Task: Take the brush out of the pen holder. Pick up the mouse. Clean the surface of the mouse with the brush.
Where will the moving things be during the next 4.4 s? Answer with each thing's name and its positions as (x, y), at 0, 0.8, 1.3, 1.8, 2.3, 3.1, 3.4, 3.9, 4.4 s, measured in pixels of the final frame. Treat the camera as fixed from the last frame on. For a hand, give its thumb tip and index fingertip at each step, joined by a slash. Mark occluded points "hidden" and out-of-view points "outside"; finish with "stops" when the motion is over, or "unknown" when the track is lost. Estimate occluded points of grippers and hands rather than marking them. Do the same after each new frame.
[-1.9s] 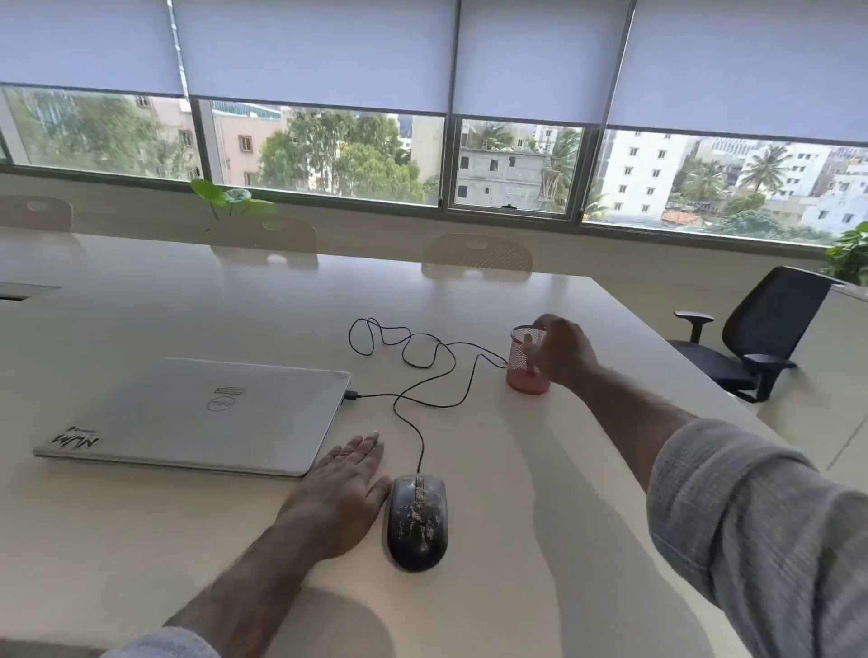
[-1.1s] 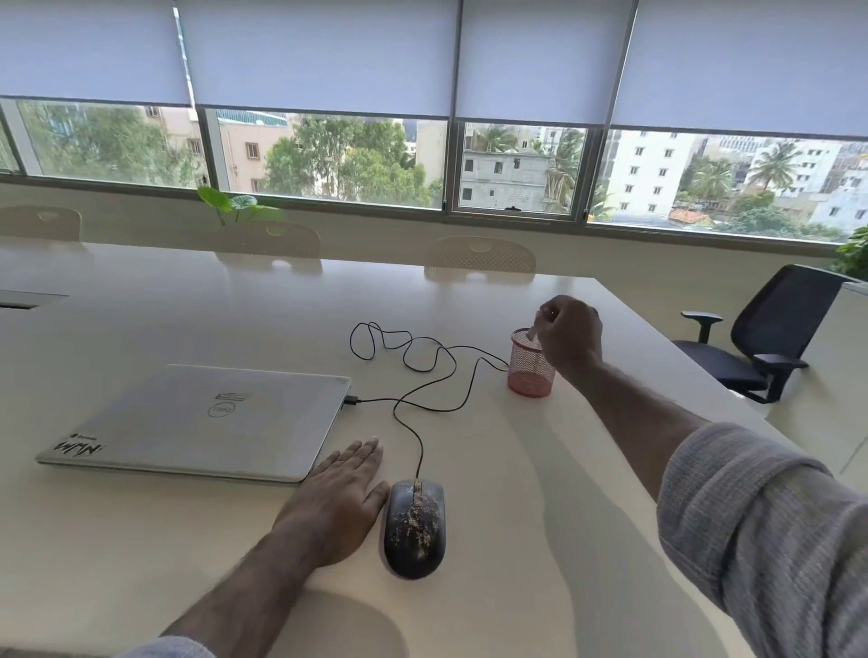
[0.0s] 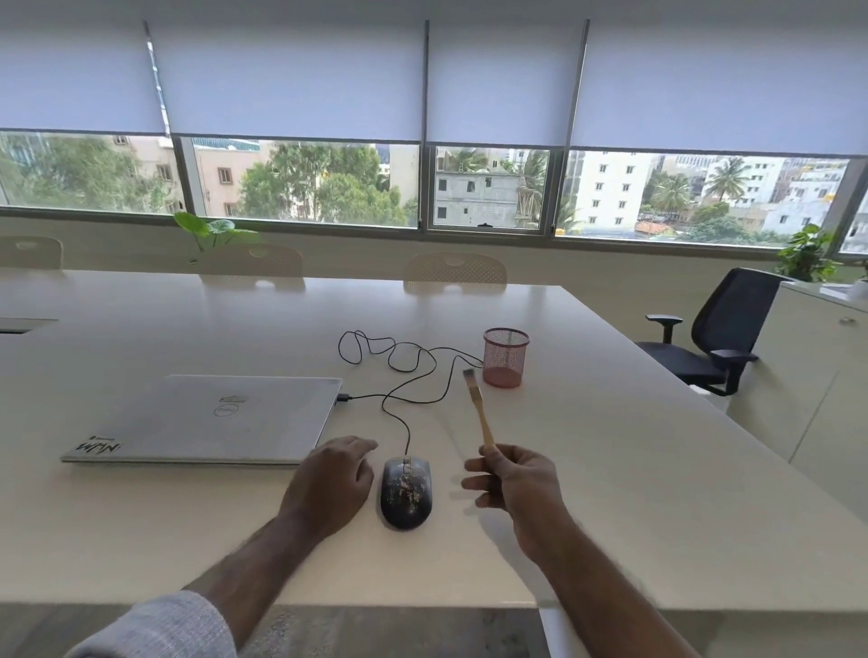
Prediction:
small wooden-handled brush: (480, 411) (430, 445) (432, 460) (438, 523) (421, 613) (489, 657) outside outside outside
black wired computer mouse: (406, 491) (407, 489) (412, 515) (415, 591) outside outside outside outside outside
left hand: (359, 462)/(374, 441) (420, 539)/(396, 455) (429, 578)/(395, 485) outside/(397, 520) outside/(380, 627) outside outside outside outside/(366, 655)
right hand: (487, 451)/(476, 456) (447, 470)/(438, 487) (452, 494)/(445, 511) (465, 567)/(457, 587) outside (532, 657)/(520, 644) (537, 630)/(530, 640) (521, 633)/(514, 649) (510, 629)/(506, 644)

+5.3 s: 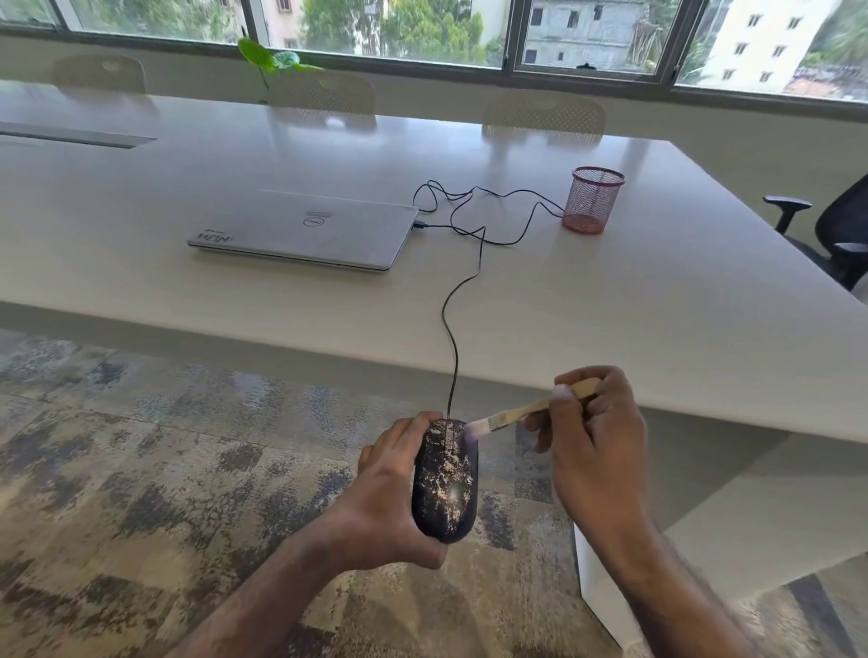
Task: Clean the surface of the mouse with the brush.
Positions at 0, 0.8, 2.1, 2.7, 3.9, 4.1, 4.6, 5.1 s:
small wooden-handled brush: (533, 408) (526, 400) (547, 417) (519, 429) (543, 442) (531, 444) (531, 452) (530, 456)
right hand: (558, 383)/(555, 386) (547, 376)/(546, 380) (573, 392)/(570, 397) (547, 402)/(545, 410) (566, 421)/(561, 421) (560, 426)/(553, 425) (555, 431)/(550, 429) (556, 439)/(551, 433)

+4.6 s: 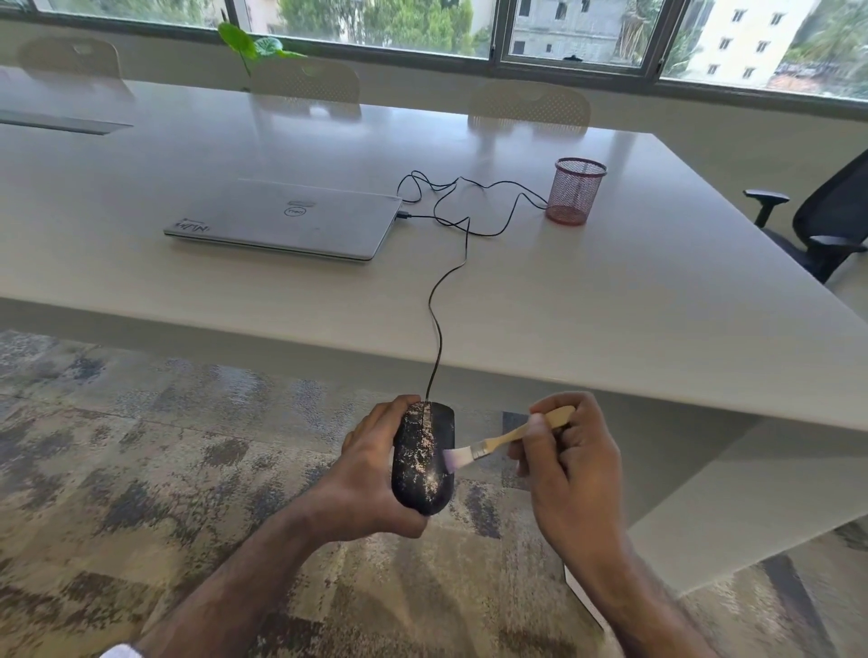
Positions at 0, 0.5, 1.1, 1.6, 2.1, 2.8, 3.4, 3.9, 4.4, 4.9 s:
small wooden-handled brush: (509, 437) (507, 440) (477, 468) (494, 439) (501, 421) (492, 446) (480, 459) (490, 463) (499, 442) (489, 448)
black wired computer mouse: (423, 456) (422, 457) (421, 454) (420, 447) (421, 440) (414, 439) (418, 442) stops
left hand: (422, 525)/(421, 400) (423, 526)/(421, 402) (425, 518)/(408, 390) (424, 507)/(410, 386) (425, 503)/(406, 381) (417, 499)/(407, 384) (423, 505)/(410, 385) (423, 505)/(412, 384) (422, 509)/(415, 389) (418, 513)/(415, 393)
right hand: (532, 416)/(527, 415) (532, 423)/(527, 418) (502, 447)/(495, 445) (524, 422)/(521, 423) (499, 419)/(518, 415) (492, 438)/(511, 442) (482, 451)/(498, 455) (492, 454)/(513, 459) (506, 436)/(525, 441) (497, 441)/(515, 448)

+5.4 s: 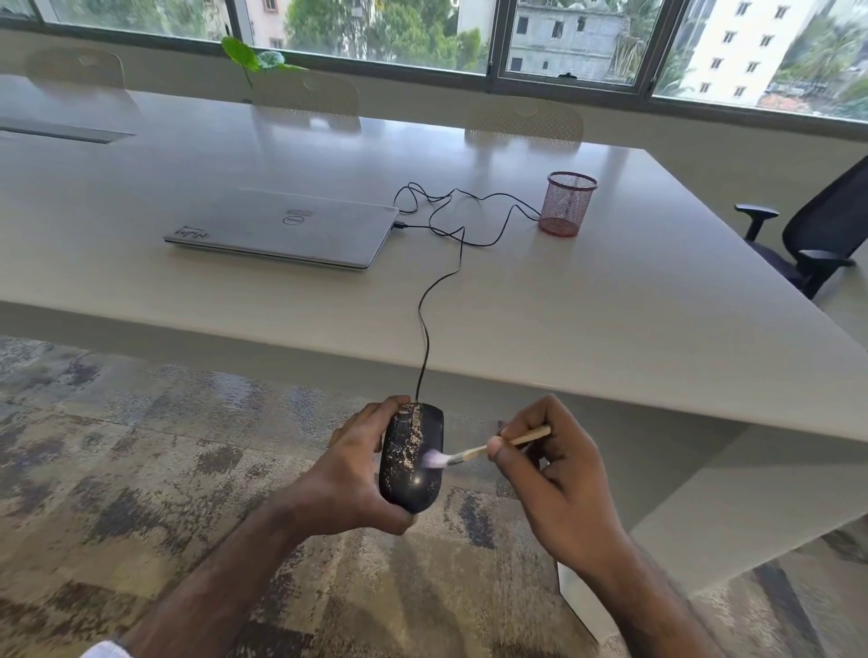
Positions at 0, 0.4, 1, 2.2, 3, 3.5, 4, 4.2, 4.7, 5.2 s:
small wooden-handled brush: (487, 448) (484, 449) (500, 414) (502, 398) (496, 415) (483, 438) (491, 441) (479, 441) (503, 437) (512, 405)
right hand: (493, 436)/(509, 444) (492, 435)/(508, 442) (504, 405)/(523, 415) (504, 386)/(520, 395) (501, 406)/(517, 416) (489, 428)/(504, 435) (496, 428)/(511, 433) (488, 431)/(502, 435) (510, 423)/(525, 430) (518, 394)/(534, 404)

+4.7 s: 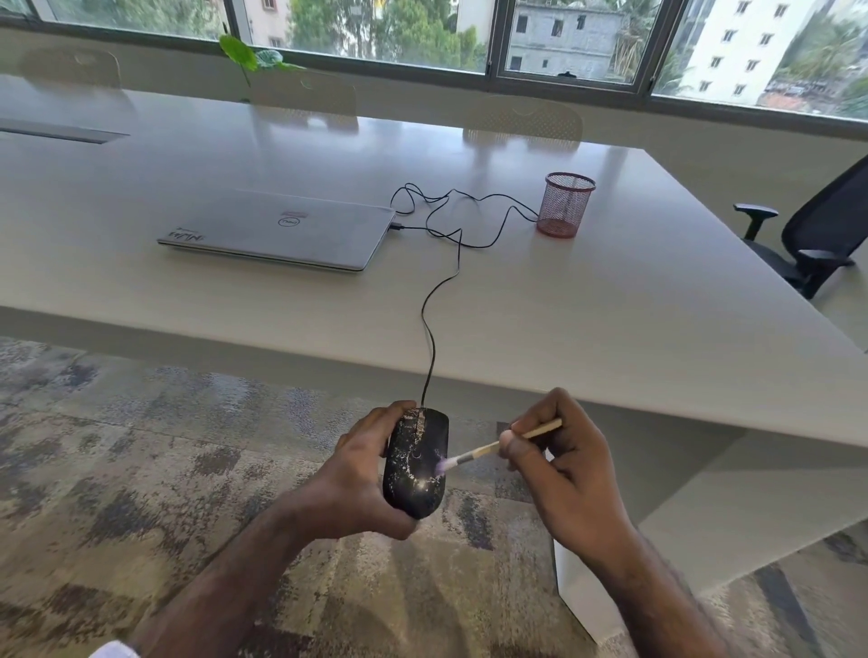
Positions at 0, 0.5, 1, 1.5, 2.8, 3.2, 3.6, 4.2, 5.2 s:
small wooden-handled brush: (498, 445) (508, 412) (514, 410) (505, 440) (504, 474) (495, 480) (484, 487) (469, 486) (454, 480)
right hand: (505, 431)/(520, 438) (514, 401)/(529, 411) (520, 401)/(533, 409) (515, 423)/(529, 434) (512, 455)/(528, 462) (502, 464)/(517, 468) (491, 469)/(506, 472) (478, 474)/(493, 474) (461, 474)/(467, 472)

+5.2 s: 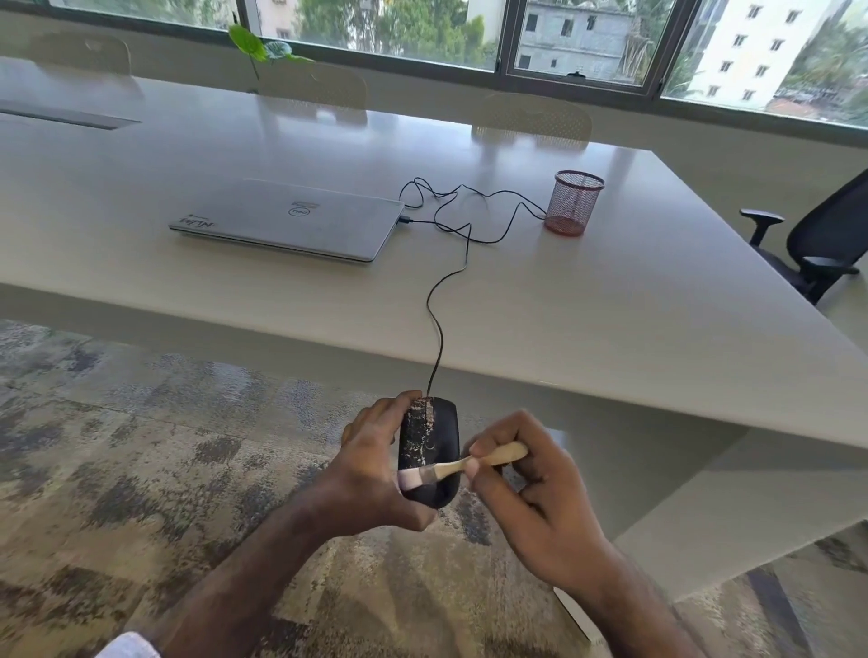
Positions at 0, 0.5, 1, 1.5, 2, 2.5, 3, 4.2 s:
small wooden-handled brush: (462, 465) (478, 455) (467, 459) (463, 458) (465, 434) (475, 437) (459, 442) (493, 446)
right hand: (470, 459)/(476, 458) (484, 447)/(492, 450) (476, 451)/(484, 453) (474, 448)/(483, 447) (475, 428)/(482, 428) (483, 427)/(490, 425) (469, 433)/(473, 431) (506, 438)/(512, 434)

